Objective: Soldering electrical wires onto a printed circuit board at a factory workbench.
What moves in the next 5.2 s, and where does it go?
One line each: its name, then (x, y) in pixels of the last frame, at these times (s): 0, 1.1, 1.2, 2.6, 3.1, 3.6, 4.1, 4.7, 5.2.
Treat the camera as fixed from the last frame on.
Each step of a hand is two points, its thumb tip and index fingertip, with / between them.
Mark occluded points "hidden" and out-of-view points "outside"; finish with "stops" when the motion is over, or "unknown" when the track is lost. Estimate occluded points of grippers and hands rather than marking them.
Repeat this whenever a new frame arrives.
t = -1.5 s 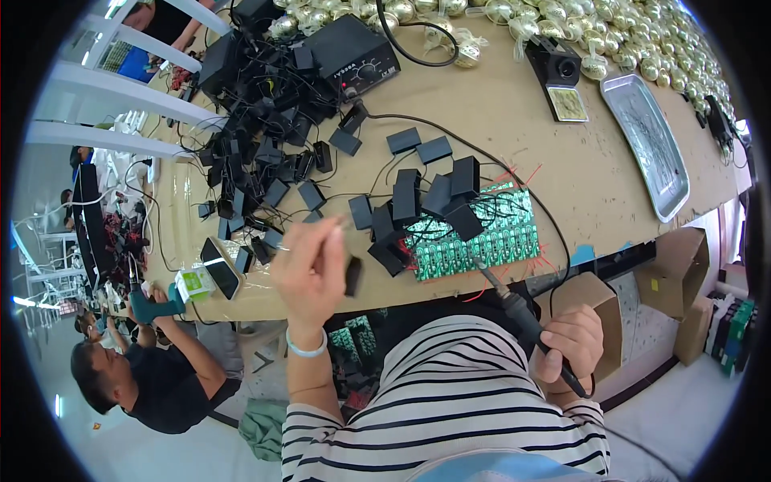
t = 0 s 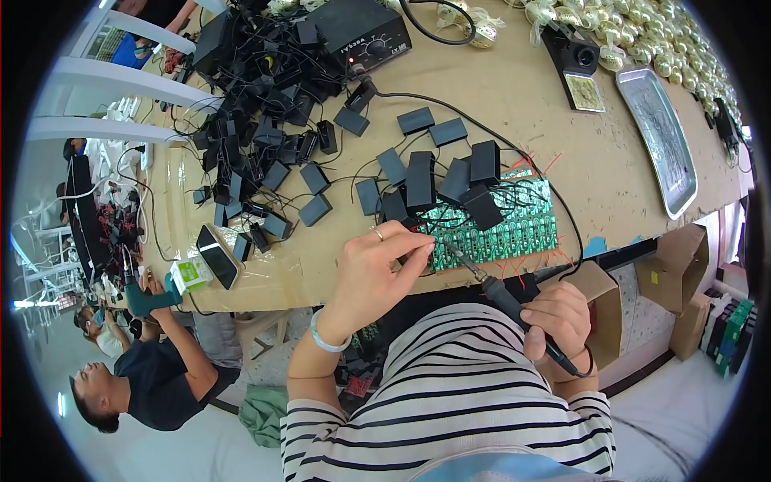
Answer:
soldering iron: (508, 304) (523, 308) (523, 309) (509, 319) (502, 319) (505, 323) (521, 317) (529, 317) (535, 311)
left hand: (425, 249)/(431, 237) (421, 253)/(430, 243) (420, 253)/(429, 242) (425, 269)/(426, 264) (427, 270)/(430, 262) (430, 269)/(433, 265) (428, 269)/(431, 268) (417, 267)/(414, 261) (351, 183)/(355, 169)
right hand: (528, 319)/(524, 311) (544, 341)/(547, 326) (544, 341)/(547, 326) (530, 343)/(531, 332) (523, 343)/(522, 333) (521, 362)/(525, 341) (541, 353)/(546, 338) (545, 357)/(550, 339) (561, 347)/(560, 334)

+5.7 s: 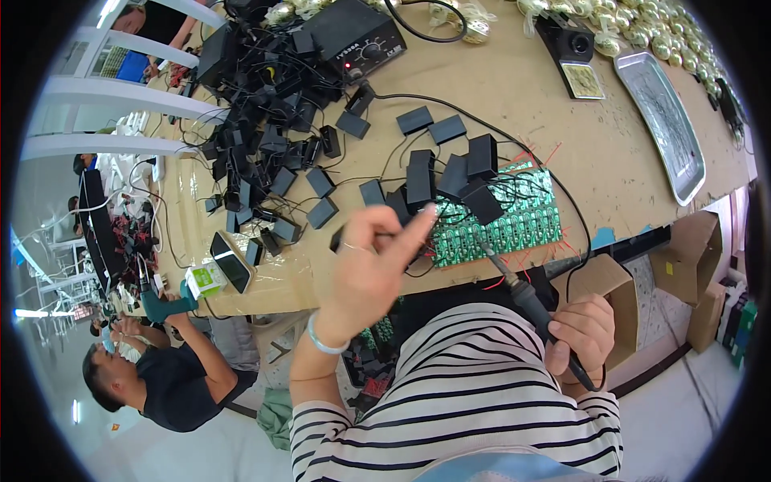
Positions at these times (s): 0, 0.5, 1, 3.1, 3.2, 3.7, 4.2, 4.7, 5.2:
soldering iron: (531, 305) (521, 301) (509, 297) (520, 318) (523, 322) (521, 317) (517, 315) (536, 314) (540, 311)
black plastic box with wires: (339, 239) (379, 243) (380, 244) hidden hidden hidden hidden hidden hidden
left hand: (393, 243)/(420, 211) (429, 248)/(442, 226) (434, 252)/(443, 234) (381, 283)/(382, 271) (377, 255)/(382, 248) (441, 258)/(445, 252) (440, 262)/(446, 255) stops
right hand: (562, 336)/(560, 324) (543, 323)/(542, 313) (529, 325)/(529, 316) (539, 337)/(530, 328) (525, 364)/(531, 332) (539, 349)/(544, 330) (535, 343)/(538, 328) (566, 332)/(559, 323) (571, 336)/(565, 327)

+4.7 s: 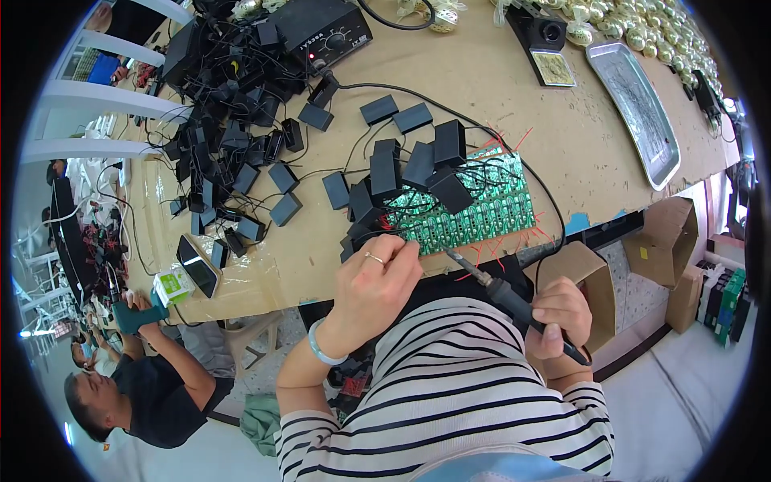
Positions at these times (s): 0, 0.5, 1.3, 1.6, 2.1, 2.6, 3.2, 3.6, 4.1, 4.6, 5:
soldering iron: (512, 302) (516, 298) (524, 291) (513, 288) (504, 283) (499, 282) (518, 288) (521, 290) (522, 294) (516, 302) (506, 302)
black plastic box with wires: (283, 176) (283, 176) (297, 189) hidden hidden hidden hidden hidden (354, 240) stops
left hand: (410, 255)/(416, 246) (404, 257)/(412, 245) (255, 177)/(265, 169) (345, 223)/(357, 216) (420, 230)/(419, 226) (419, 226)/(419, 222) (419, 229)/(418, 224) (411, 230)/(414, 223) (399, 285)/(415, 264) (410, 262)/(434, 225) (420, 257)/(428, 245)
right hand: (545, 319)/(537, 310) (551, 323)/(544, 314) (556, 320)/(552, 307) (542, 311)/(541, 300) (529, 302)/(528, 294) (525, 302)/(523, 294) (541, 317)/(540, 302) (545, 318)/(545, 304) (548, 323)/(547, 308) (538, 328)/(538, 315) (532, 328)/(530, 317)

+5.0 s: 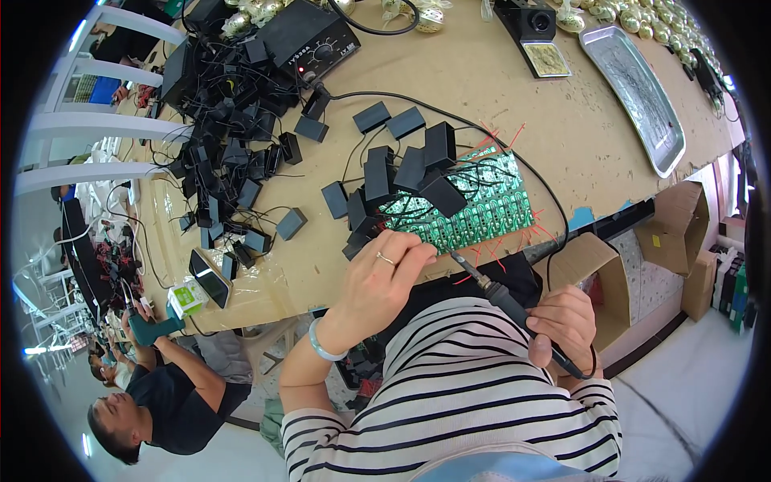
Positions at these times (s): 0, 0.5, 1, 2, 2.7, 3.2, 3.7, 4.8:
soldering iron: (507, 304) (499, 307) (528, 310) (537, 294) (534, 291) (525, 294) (508, 283) (531, 295)
black plastic box with wires: (335, 200) (335, 200) (335, 200) (335, 200) (302, 215) hidden hidden hidden
left hand: (420, 261)/(427, 250) (424, 259)/(427, 246) (420, 262)/(427, 246) (326, 194)/(315, 181) (277, 178)/(282, 164) (419, 236)/(423, 230) (429, 228)/(425, 224) (423, 234)/(421, 228)
right hand: (534, 330)/(532, 318) (519, 338)/(522, 325) (540, 366)/(548, 329) (565, 329)/(565, 313) (564, 324)/(562, 310) (551, 323)/(552, 307) (529, 309)/(529, 296) (539, 353)/(552, 312)

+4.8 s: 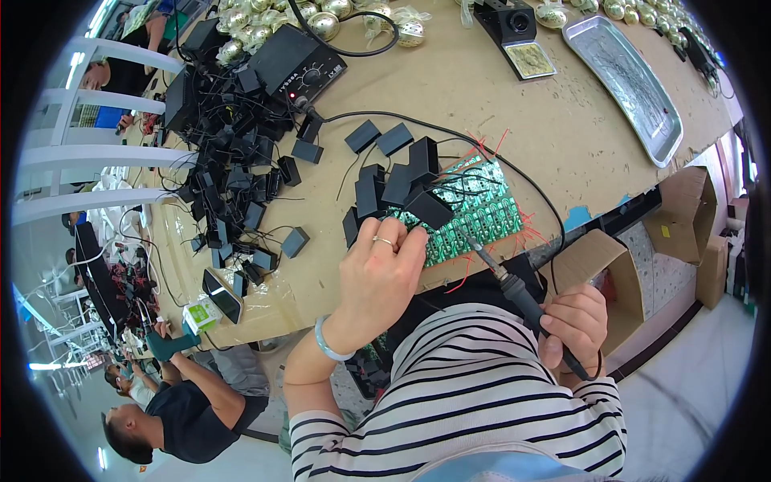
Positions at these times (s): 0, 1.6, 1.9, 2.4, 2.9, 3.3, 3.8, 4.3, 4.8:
soldering iron: (524, 300) (505, 310) (515, 312) (533, 303) (539, 292) (540, 292) (536, 297) (525, 290) (517, 285)
black plastic box with wires: (265, 259) (265, 259) (265, 259) (265, 259) (256, 262) (290, 239) (301, 291) hidden hidden
black plastic box with wires: (294, 242) (294, 242) (294, 242) (294, 242) (294, 242) (311, 230) (332, 164) stops
left hand: (417, 246)/(415, 240) (430, 263)/(434, 255) (432, 262)/(433, 259) (424, 265)/(428, 259) (263, 240)/(253, 248) (276, 235)/(275, 235) (274, 241)/(279, 237) (427, 231)/(421, 226) (423, 250)/(436, 233)
right hand: (533, 357)/(547, 315) (520, 349)/(525, 327) (531, 363)/(537, 332) (557, 338)/(557, 320) (570, 327)/(567, 310) (566, 327)/(564, 310) (564, 327)/(562, 312) (553, 314)/(551, 301) (544, 306)/(542, 296)

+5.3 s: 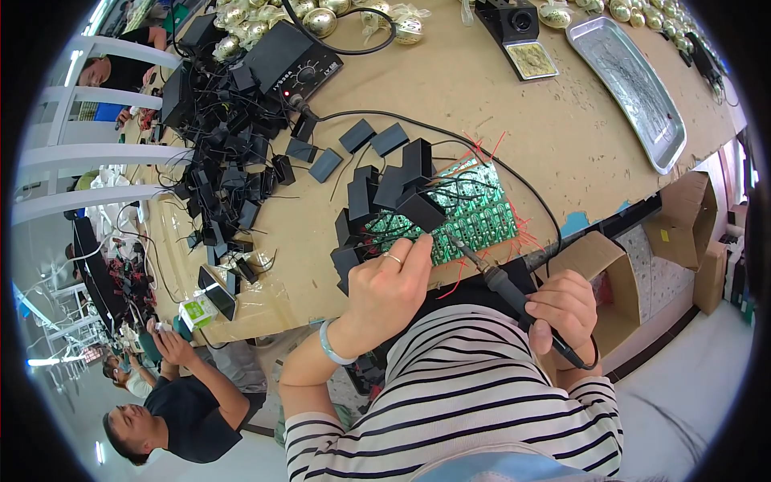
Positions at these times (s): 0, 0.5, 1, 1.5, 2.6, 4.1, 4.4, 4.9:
soldering iron: (506, 290) (498, 294) (519, 300) (524, 307) (542, 311) (539, 313) (539, 309) (542, 300)
left hand: (420, 254)/(427, 240) (422, 253)/(425, 242) (423, 254)/(428, 243) (415, 262)/(423, 239) (422, 258)/(429, 251) (431, 257)/(436, 250) (429, 257)/(434, 247) (321, 186)/(335, 172)
right hand: (534, 311)/(531, 303) (517, 326)/(520, 310) (533, 350)/(541, 315) (542, 347)/(545, 323) (566, 342)/(564, 326) (554, 352)/(558, 332) (561, 344)/(560, 329) (567, 338)/(568, 322)

